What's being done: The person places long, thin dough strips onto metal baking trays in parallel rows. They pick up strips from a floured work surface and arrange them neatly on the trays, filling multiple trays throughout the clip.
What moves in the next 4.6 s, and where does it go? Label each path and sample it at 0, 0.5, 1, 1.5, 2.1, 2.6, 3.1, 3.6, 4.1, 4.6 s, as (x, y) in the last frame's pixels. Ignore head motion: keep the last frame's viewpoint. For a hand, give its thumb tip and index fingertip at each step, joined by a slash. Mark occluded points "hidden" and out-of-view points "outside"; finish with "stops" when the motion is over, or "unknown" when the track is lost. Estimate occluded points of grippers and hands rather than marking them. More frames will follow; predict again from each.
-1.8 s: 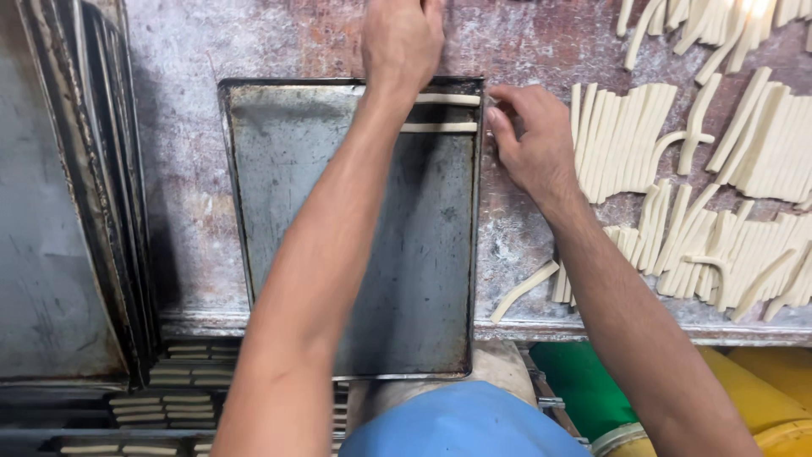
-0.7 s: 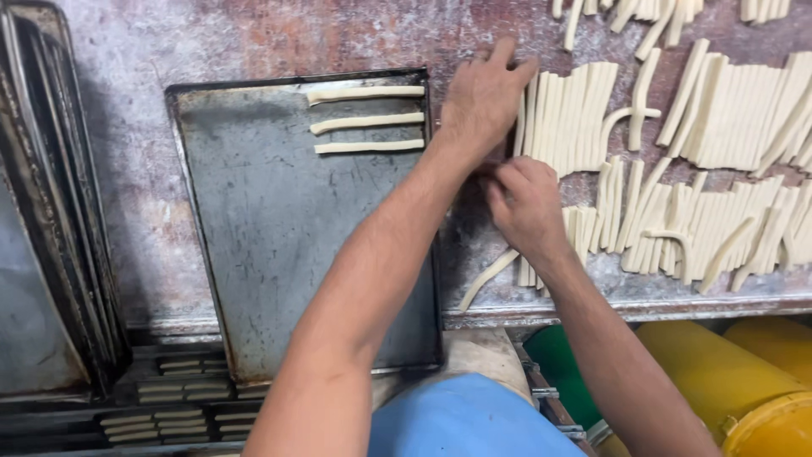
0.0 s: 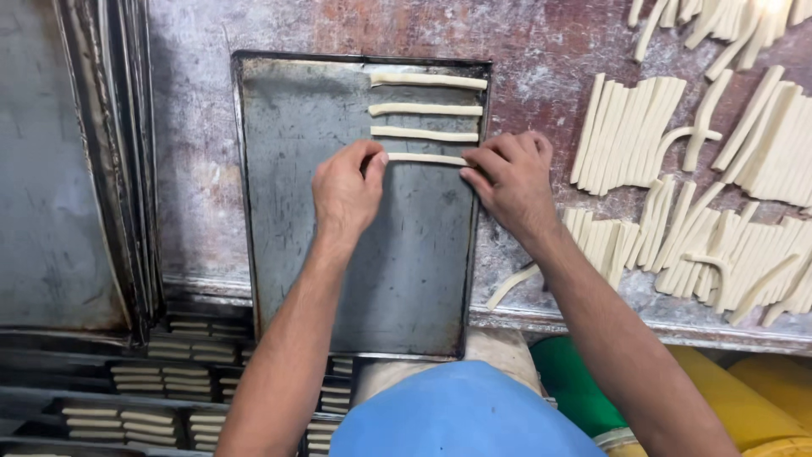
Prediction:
pale dough strip: (587, 127) (595, 127) (469, 183) (440, 183) (425, 180) stops
pale dough strip: hidden hidden (602, 137) (602, 137) (598, 160) (424, 202) stops
pale dough strip: hidden hidden hidden hidden (577, 144) (577, 144) (580, 138) (430, 224) stops
pale dough strip: (510, 283) (510, 283) (510, 283) (510, 283) (510, 283) (510, 283) (510, 283) (510, 283) (514, 276) (474, 272)
left hand: (383, 159)/(381, 153) (594, 91)/(596, 84) (456, 185)/(444, 187) (427, 167)/(421, 160) (600, 138)/(597, 132) (396, 198)/(394, 189) (405, 207)/(402, 198) (402, 222)/(405, 214) (426, 257)/(424, 246) (459, 287)/(459, 266)
right hand: (460, 170)/(465, 156) (532, 198)/(534, 190) (483, 187)/(488, 166) (470, 195)/(476, 183) (592, 207)/(604, 181) (453, 210)/(457, 196) (570, 147)/(586, 139) (454, 234)/(457, 216) (527, 275)/(521, 256) (492, 287)/(489, 265)

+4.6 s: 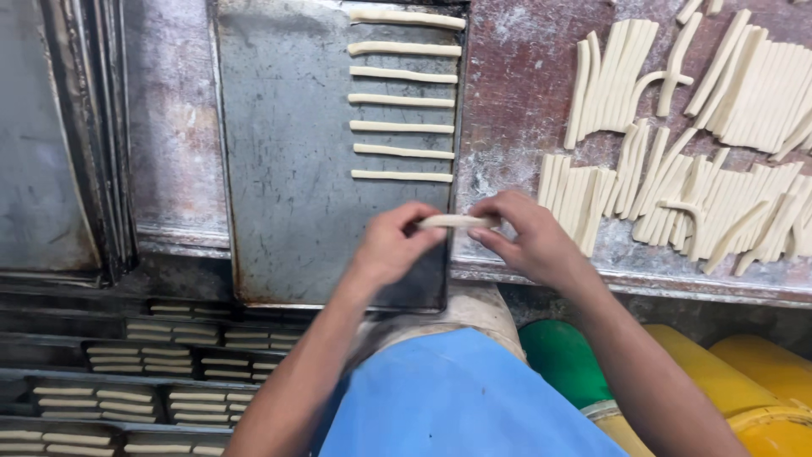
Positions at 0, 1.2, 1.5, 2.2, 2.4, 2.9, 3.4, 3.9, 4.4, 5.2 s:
pale dough strip: (454, 221) (403, 201) stops
pale dough strip: (546, 185) (554, 208) (431, 227) (402, 224) stops
pale dough strip: hidden hidden (550, 204) (561, 194) (567, 199) (405, 252) (399, 248) stops
pale dough strip: hidden hidden hidden hidden hidden (560, 208) (560, 208) (568, 238) (405, 272) (476, 271)
pale dough strip: hidden hidden hidden hidden hidden hidden hidden hidden (552, 216) (553, 244)
left hand: (440, 238)/(440, 218) (538, 212)/(545, 199) (403, 237)/(414, 230) (557, 169)/(559, 163) (563, 188)/(564, 179) (374, 256)/(381, 246) (487, 211)/(481, 210) (564, 232)/(563, 219) (377, 266)/(365, 269) (547, 247)/(551, 235)
right hand: (472, 235)/(468, 214) (531, 228)/(549, 191) (456, 232)/(454, 217) (515, 245)/(516, 235) (546, 239)/(554, 219) (442, 258)/(445, 243) (486, 257)/(489, 245) (531, 242)/(559, 213) (438, 277)/(441, 266) (526, 254)/(551, 225)

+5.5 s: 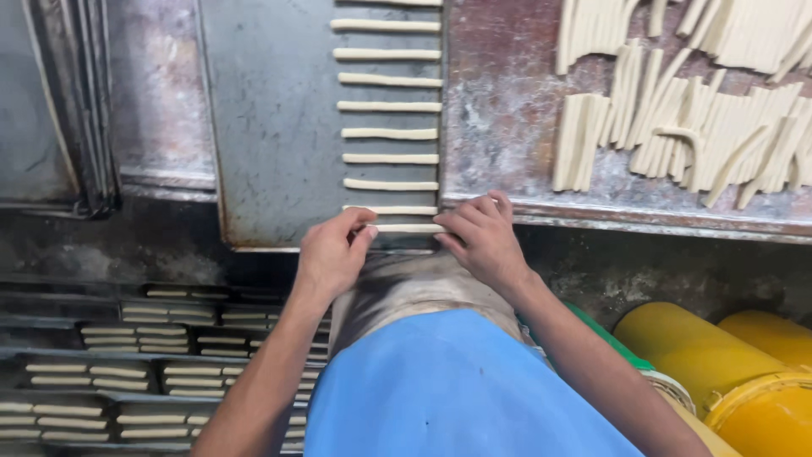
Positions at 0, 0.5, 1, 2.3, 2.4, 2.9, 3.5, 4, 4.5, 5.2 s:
metal baking tray: (326, 89) (326, 89) (392, 94) (400, 84) stops
pale dough strip: (406, 228) (475, 227) stops
pale dough strip: hidden hidden hidden (555, 46) (555, 46) (558, 50) (354, 84) stops
pale dough strip: hidden hidden hidden hidden hidden hidden hidden hidden (570, 153) (369, 103)
pale dough strip: hidden hidden hidden hidden hidden hidden hidden hidden (580, 156) (360, 103)
left hand: (377, 229)/(380, 217) (255, 154)/(241, 137) (295, 142)/(283, 130) (313, 52)/(312, 65) (312, 56)/(310, 70) (394, 70)/(389, 64) (331, 90)/(331, 85) (505, 99)/(502, 96) (574, 147)/(568, 131) (356, 110)/(353, 95)
right hand: (439, 235)/(439, 220) (459, 232)/(464, 217) (523, 232)/(517, 221) (391, 65)/(397, 52) (393, 69)/(399, 55) (547, 59)/(565, 45) (397, 93)/(400, 80) (519, 130)/(523, 121) (554, 165)/(558, 134) (384, 107)/(385, 104)

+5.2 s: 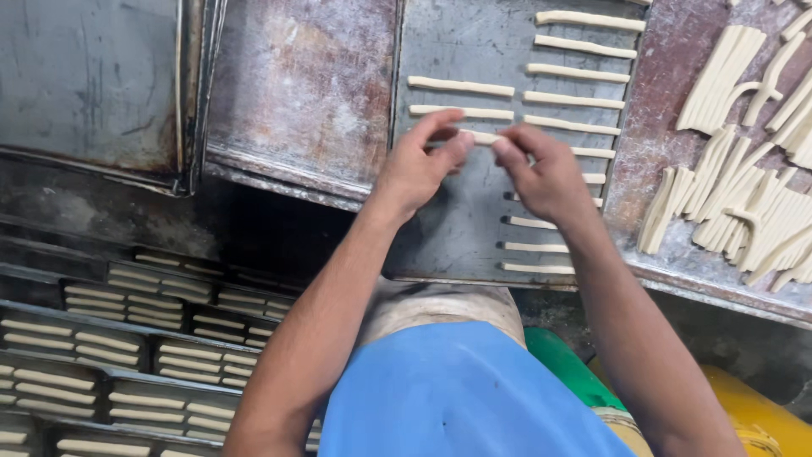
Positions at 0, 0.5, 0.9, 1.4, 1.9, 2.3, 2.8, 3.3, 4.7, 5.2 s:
pale dough strip: (477, 136) (455, 131) stops
pale dough strip: (483, 140) (455, 164) stops
pale dough strip: hidden hidden hidden (653, 208) (653, 208) (671, 190) (604, 208) (451, 189) stops
pale dough strip: hidden hidden hidden hidden hidden hidden hidden (663, 215) (450, 214) (448, 214)
left hand: (465, 141)/(461, 124) (417, 158)/(412, 150) (416, 142)/(418, 127) (412, 143)/(415, 132) (454, 169)/(454, 156) (667, 180)/(662, 169) (585, 210)/(593, 197) (414, 183)/(412, 177) (412, 196)/(408, 181) (528, 189)/(529, 179)
right hand: (496, 144)/(493, 140) (491, 171)/(497, 159) (493, 149)/(492, 133) (496, 147)/(504, 129) (559, 191)/(566, 178) (633, 223)/(650, 213) (589, 218)/(593, 201) (485, 197)/(491, 181) (481, 215)/(488, 200) (555, 221)/(558, 210)

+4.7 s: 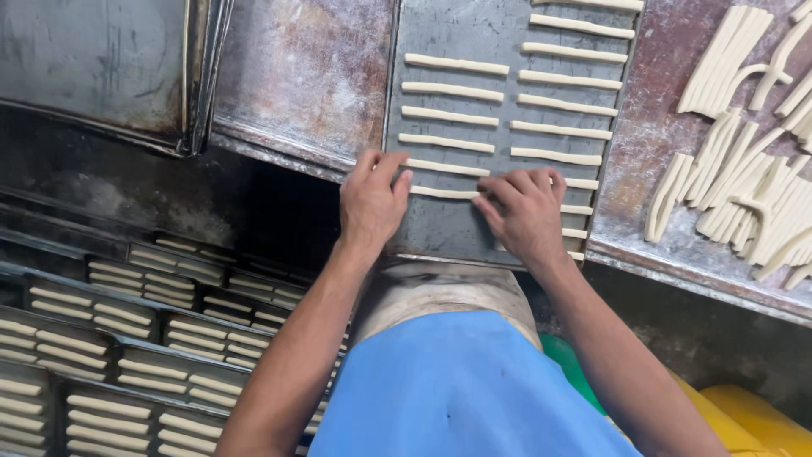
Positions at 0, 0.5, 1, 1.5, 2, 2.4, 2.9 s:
pale dough strip: (660, 197) (660, 197) (651, 193) (458, 217) (441, 213) stops
pale dough strip: (669, 199) (669, 199) (659, 204) (551, 222) (442, 241) stops
left hand: (409, 178)/(405, 162) (524, 173)/(525, 164) (635, 189)/(648, 180) (429, 220)/(427, 209) (418, 242)/(418, 228) (400, 232)/(402, 220) (411, 244)/(410, 228)
right hand: (476, 198)/(483, 184) (550, 206)/(553, 195) (641, 218)/(663, 195) (494, 210)/(488, 202) (466, 251)/(467, 238) (477, 238)/(478, 222) (481, 244)/(485, 232)

